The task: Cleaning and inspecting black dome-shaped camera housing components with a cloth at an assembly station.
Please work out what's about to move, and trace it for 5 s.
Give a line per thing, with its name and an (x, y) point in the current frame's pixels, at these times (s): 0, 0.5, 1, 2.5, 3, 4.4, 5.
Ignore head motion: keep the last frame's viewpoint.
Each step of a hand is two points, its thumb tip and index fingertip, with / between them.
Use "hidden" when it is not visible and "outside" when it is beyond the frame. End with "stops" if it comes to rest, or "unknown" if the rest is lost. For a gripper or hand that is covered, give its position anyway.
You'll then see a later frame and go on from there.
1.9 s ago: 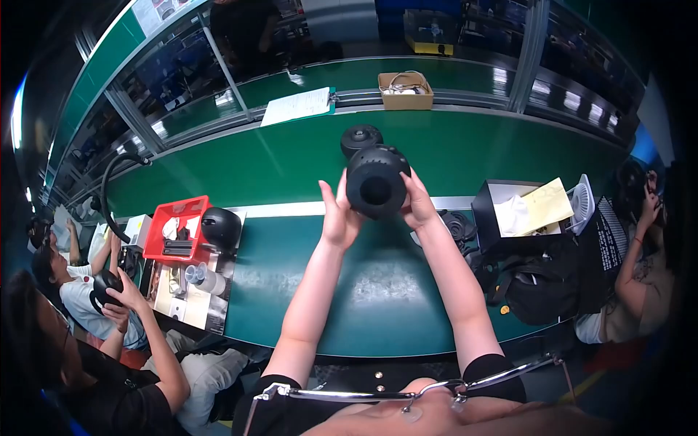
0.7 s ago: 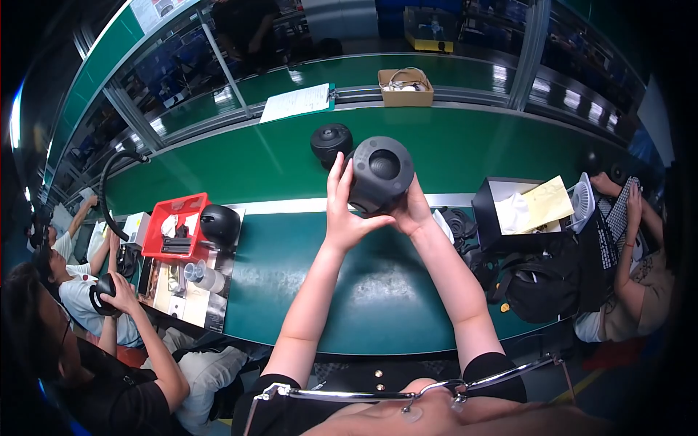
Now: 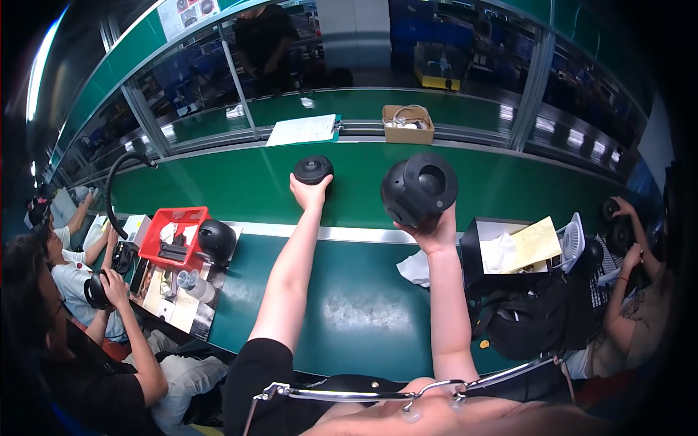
black dome camera housing: (419, 191) (438, 192) (444, 187) (350, 253) (349, 248) (342, 250) (353, 266)
black dome camera housing: (313, 173) (330, 193) (338, 186) (206, 184) stops
white cleaning cloth: (414, 268) (414, 268) (414, 268) (412, 250) (329, 261) (432, 255) (432, 255)
left hand: (331, 178)/(291, 172) (353, 234)/(301, 171) (349, 212)/(312, 171) (352, 277)/(342, 252) (350, 274)/(339, 248) (349, 273)/(327, 247) (350, 286)/(330, 240)
right hand: (453, 189)/(421, 181) (464, 185)/(440, 175) (473, 185)/(447, 173) (420, 248)/(419, 237) (348, 276)/(331, 263) (364, 279)/(382, 237) (385, 246)/(365, 261)

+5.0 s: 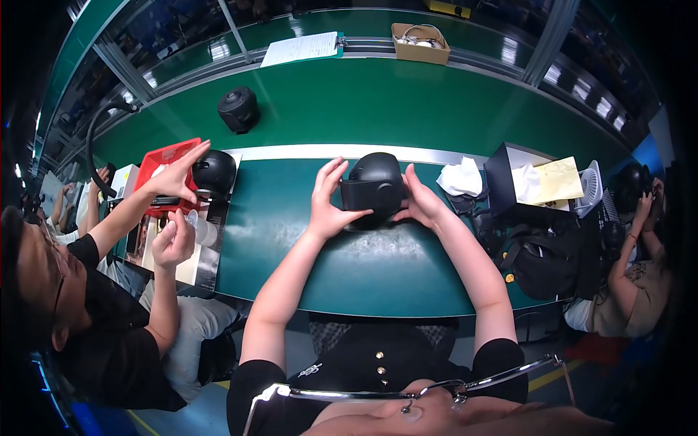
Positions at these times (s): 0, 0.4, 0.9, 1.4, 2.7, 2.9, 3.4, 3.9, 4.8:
black dome camera housing: (373, 189) (373, 184) (378, 189) (375, 186) (391, 161) (383, 172) (380, 169) (381, 182) (389, 98)
left hand: (372, 212)/(348, 160) (375, 211)/(346, 174) (365, 217)/(356, 206) (372, 213)/(345, 185) (348, 175)/(331, 154) (348, 176)/(336, 156) (348, 174)/(340, 158) (346, 173)/(343, 159) (328, 171)/(332, 163)
right hand: (409, 167)/(383, 183) (378, 216)/(394, 156) (381, 221)/(399, 169) (381, 219)/(398, 173) (428, 149)/(425, 133) (402, 171)/(419, 129) (407, 164)/(422, 125) (401, 171)/(417, 128) (397, 106)/(416, 72)

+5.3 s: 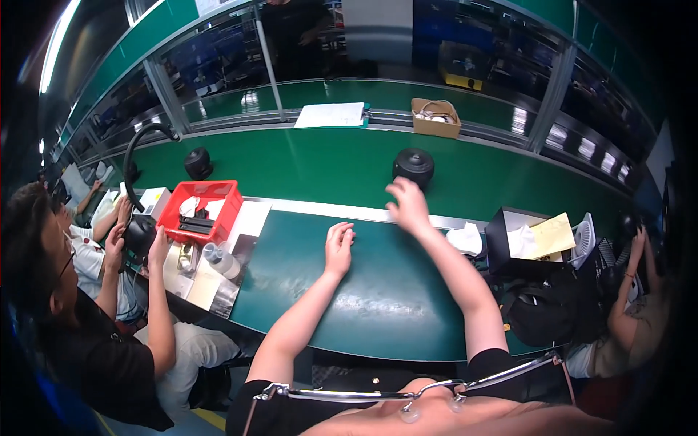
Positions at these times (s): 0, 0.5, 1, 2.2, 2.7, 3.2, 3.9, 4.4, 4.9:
left hand: (348, 231)/(353, 225) (360, 242)/(361, 252) (373, 242)/(373, 251) (157, 255)/(146, 246) (165, 225)/(153, 230) (250, 227)/(251, 206) (371, 223)/(374, 209) stops
right hand: (392, 205)/(391, 190) (368, 234)/(370, 238) (380, 231)/(382, 236) (377, 229)/(380, 235) (385, 226)/(388, 233) (376, 229)/(379, 236) (394, 221)/(389, 227) stops

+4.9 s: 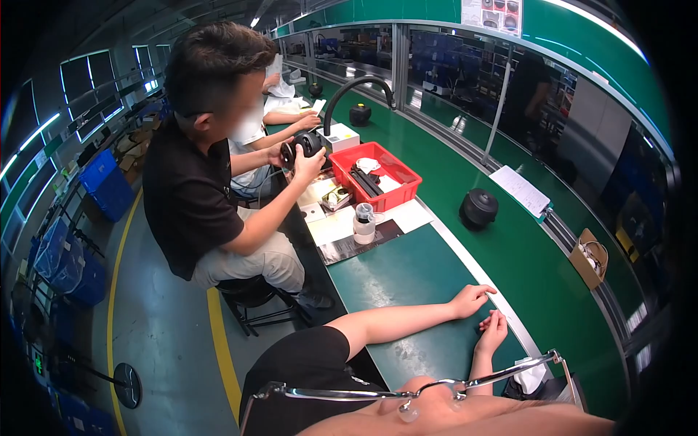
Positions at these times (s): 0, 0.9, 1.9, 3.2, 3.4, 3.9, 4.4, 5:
left hand: (486, 297)/(495, 292) (486, 298)/(495, 293) (486, 297)/(495, 289) (481, 296)/(491, 287) (481, 296)/(491, 286) (508, 303)/(515, 296) (506, 304)/(511, 303) (506, 306)/(508, 310)
right hand: (498, 311)/(491, 313) (499, 311)/(490, 313) (496, 311)/(489, 313) (491, 308)/(485, 309) (491, 308)/(484, 310) (508, 316)/(504, 309) stops

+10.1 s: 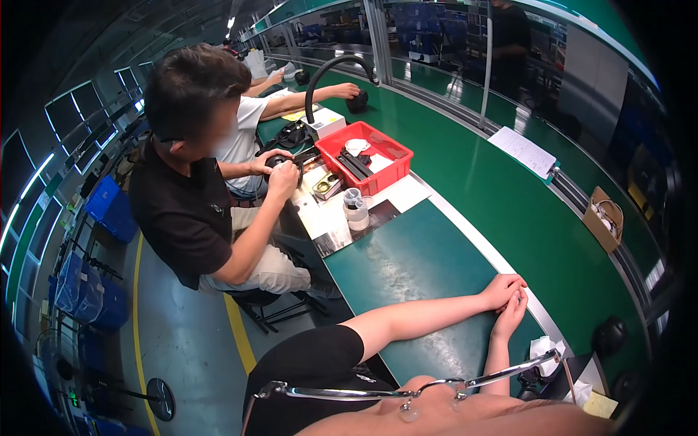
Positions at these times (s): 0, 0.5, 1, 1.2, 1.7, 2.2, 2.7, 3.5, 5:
black dome camera housing: (610, 336) (610, 336) (610, 336) (610, 336) (610, 336) (610, 336) (610, 336) (610, 336) (602, 271)
right hand: (518, 293)/(516, 286) (518, 293)/(516, 286) (518, 293)/(516, 286) (518, 291)/(516, 286) (518, 292)/(516, 285) (519, 292)/(516, 285) (518, 292)/(516, 286) (514, 296)/(520, 288) (545, 291)/(554, 292)

